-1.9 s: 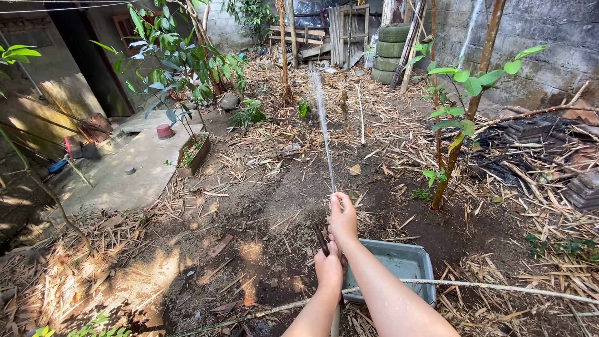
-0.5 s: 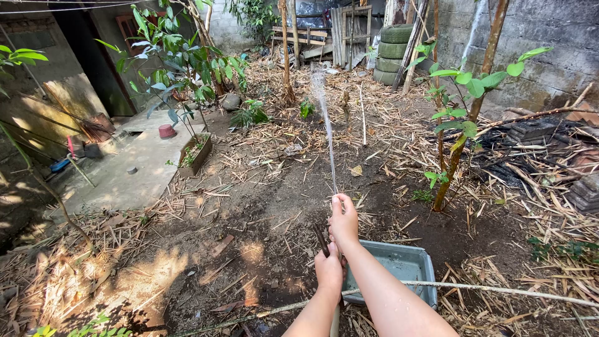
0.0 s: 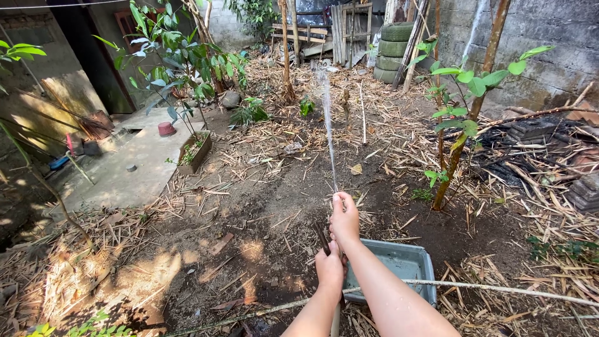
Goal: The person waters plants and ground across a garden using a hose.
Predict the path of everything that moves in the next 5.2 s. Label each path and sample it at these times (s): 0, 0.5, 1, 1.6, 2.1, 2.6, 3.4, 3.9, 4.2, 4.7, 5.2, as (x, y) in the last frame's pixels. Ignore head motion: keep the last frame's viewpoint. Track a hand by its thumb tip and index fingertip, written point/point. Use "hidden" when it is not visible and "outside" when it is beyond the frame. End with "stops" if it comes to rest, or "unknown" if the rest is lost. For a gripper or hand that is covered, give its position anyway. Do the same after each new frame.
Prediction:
garden hose: (340, 281) (338, 244) (334, 237) (326, 234) (317, 242) (318, 245) (303, 241) (290, 229) (291, 226) (302, 232) (315, 265)
rusty garden shears: (323, 241) (321, 223) (316, 218) (310, 222) (301, 227) (303, 233) (288, 233) (277, 224) (277, 223) (288, 226) (297, 252)
left hand: (332, 241)/(341, 252) (330, 225)/(340, 234) (326, 220)/(336, 230) (321, 223)/(329, 233) (311, 229)/(320, 239) (313, 235)/(323, 243) (297, 233)/(308, 240) (285, 222)/(293, 222) (285, 218)/(296, 222) (297, 226)/(305, 226) (307, 251)/(318, 258)
right hand: (335, 197)/(333, 197) (334, 182)/(332, 183) (327, 177)/(326, 177) (317, 181)/(316, 182) (305, 188)/(305, 189) (311, 194)/(309, 195) (289, 194)/(287, 196) (277, 186)/(275, 187) (279, 185)/(277, 186) (290, 190)/(288, 192) (299, 217)/(297, 219)

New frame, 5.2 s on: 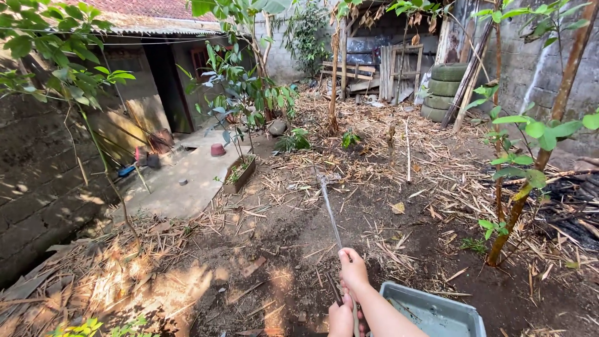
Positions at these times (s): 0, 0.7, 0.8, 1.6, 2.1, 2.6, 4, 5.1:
garden hose: (354, 309) (349, 320) (348, 320) (349, 328) (349, 335) outside stops
rusty garden shears: (335, 291) (333, 308) (332, 310) (333, 315) (336, 319) stops
left hand: (346, 292)/(356, 301) (340, 304)/(350, 315) (340, 305)/(347, 312) (340, 313)/(347, 321) (343, 319)/(354, 330) (346, 321)/(358, 331) (346, 323)/(359, 330) (346, 321)/(358, 335)
right hand: (340, 253)/(337, 255) (338, 261)/(335, 262) (338, 262)/(334, 262) (338, 271)/(334, 271) (340, 274)/(336, 273) (341, 275)/(338, 274) stops

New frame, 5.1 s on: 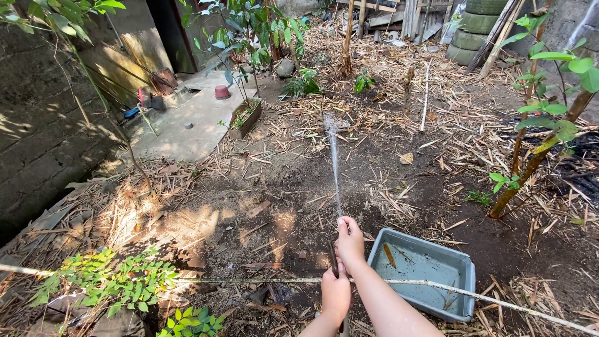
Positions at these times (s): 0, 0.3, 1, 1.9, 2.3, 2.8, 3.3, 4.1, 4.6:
garden hose: (345, 318) (347, 321) (347, 322) (345, 271) (344, 265) (342, 263) (342, 262) (344, 272) (344, 318)
left hand: (339, 261)/(350, 274) (340, 261)/(352, 274) (341, 264)/(352, 271) (338, 261)/(348, 272) (338, 255)/(348, 266) (336, 249)/(344, 255) (337, 249)/(342, 249) (336, 254)/(346, 269) (337, 259)/(348, 273)

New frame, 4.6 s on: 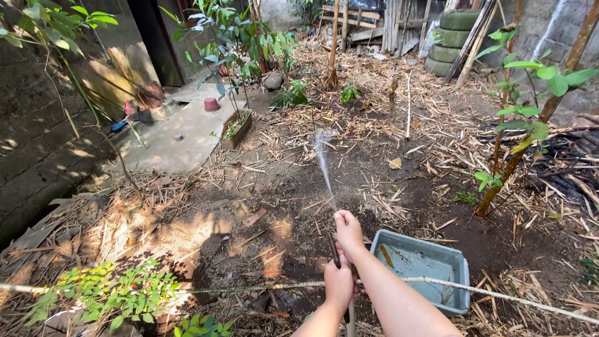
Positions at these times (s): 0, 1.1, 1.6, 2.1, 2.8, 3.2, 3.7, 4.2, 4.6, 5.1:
garden hose: (351, 311) (355, 313) (356, 308) (355, 307) (356, 307) (356, 307) (355, 306) (354, 288) (353, 275) (349, 272)

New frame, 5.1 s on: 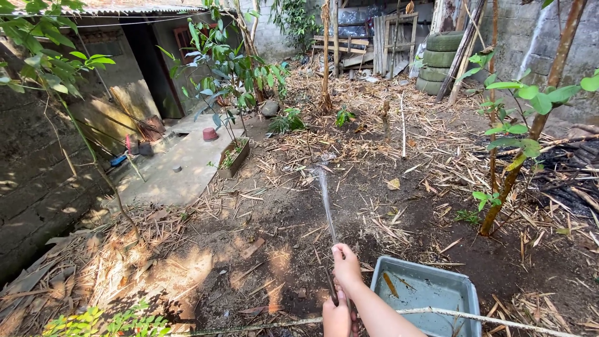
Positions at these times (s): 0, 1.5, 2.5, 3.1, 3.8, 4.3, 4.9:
garden hose: (349, 307) outside (358, 320) (352, 302) (349, 282) (369, 268) (374, 273)
rusty garden shears: (333, 290) (340, 290) (339, 291) (336, 292) (334, 275) (354, 265) (362, 270)
left hand: (339, 288)/(351, 301) (348, 291)/(359, 304) (346, 289)/(357, 304) (343, 286)/(355, 296) (341, 270)/(351, 273) (362, 258)/(369, 259) (375, 251)/(383, 249)
right hand: (335, 249)/(331, 251) (343, 249)/(340, 250) (341, 250)/(338, 252) (338, 248)/(335, 250) (337, 233)/(334, 234) (359, 223)/(355, 225) (364, 228)/(361, 229)

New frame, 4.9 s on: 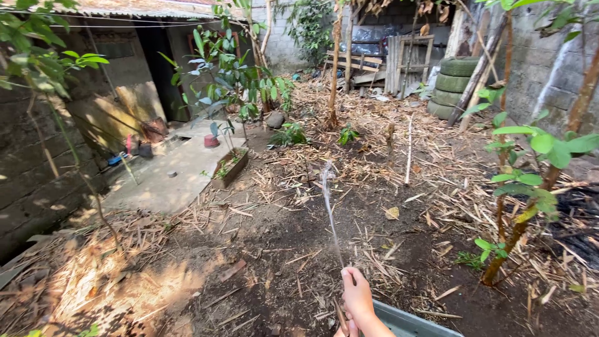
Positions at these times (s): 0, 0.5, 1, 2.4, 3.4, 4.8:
garden hose: (353, 326) (314, 260) (244, 299) (221, 324) (228, 284) (226, 291)
rusty garden shears: (342, 318) (288, 308) (236, 298) (205, 286) (212, 271) (218, 285)
left hand: (359, 298)/(369, 297) (330, 278)/(339, 278) (255, 278)/(265, 276) (215, 284)/(224, 296) (221, 270)/(231, 278) (229, 282)/(238, 284)
right hand: (346, 272)/(344, 272) (312, 260)/(308, 260) (234, 249)/(233, 251) (210, 237)/(211, 239) (217, 226)/(215, 229) (211, 240)/(211, 242)

